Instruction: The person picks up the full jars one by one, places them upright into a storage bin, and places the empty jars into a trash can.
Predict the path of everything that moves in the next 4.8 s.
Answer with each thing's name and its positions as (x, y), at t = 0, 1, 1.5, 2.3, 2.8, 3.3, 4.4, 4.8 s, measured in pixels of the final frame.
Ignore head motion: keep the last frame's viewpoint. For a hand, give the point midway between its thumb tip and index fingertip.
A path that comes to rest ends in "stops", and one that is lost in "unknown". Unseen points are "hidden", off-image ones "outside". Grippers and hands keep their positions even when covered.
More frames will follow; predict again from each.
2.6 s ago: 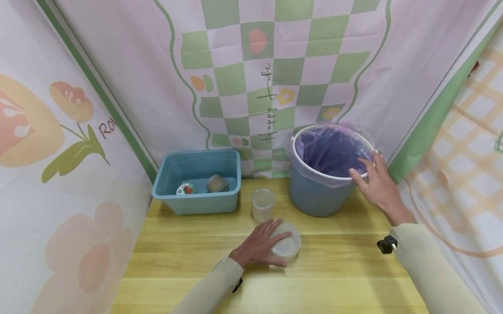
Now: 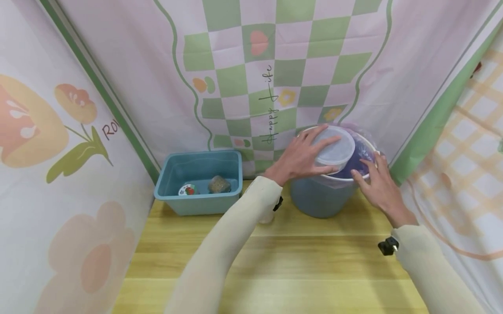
tall clear plastic jar: (266, 209) (266, 209) (266, 209) (266, 209) (266, 209) (266, 203) (267, 203) (273, 191)
left hand: (348, 153) (354, 154) (329, 155) (292, 186) (283, 197) (279, 202) (280, 197) (285, 187)

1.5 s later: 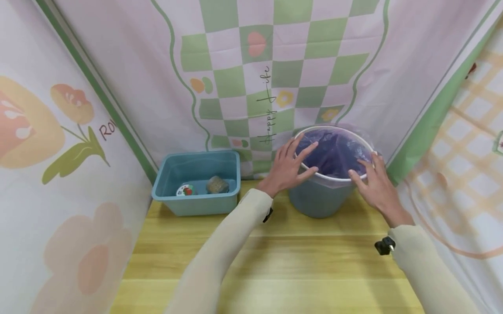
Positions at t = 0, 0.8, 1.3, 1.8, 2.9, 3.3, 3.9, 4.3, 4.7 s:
tall clear plastic jar: (262, 206) (262, 206) (262, 206) (263, 204) (265, 204) (271, 192) (272, 166) (283, 148) (308, 139)
left hand: (326, 156) (290, 187) (281, 197) (277, 203) (278, 198) (283, 188) (284, 162) (296, 145) (319, 137)

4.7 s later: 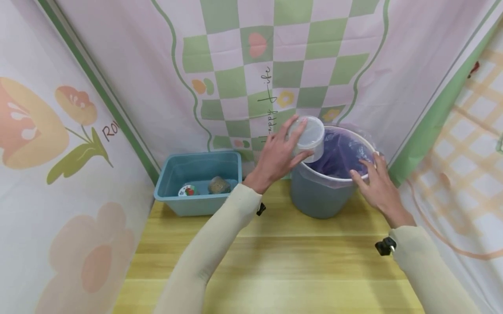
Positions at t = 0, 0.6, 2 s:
tall clear plastic jar: (308, 139) (322, 143) (336, 173)
left hand: (320, 137) (336, 138) (315, 153)

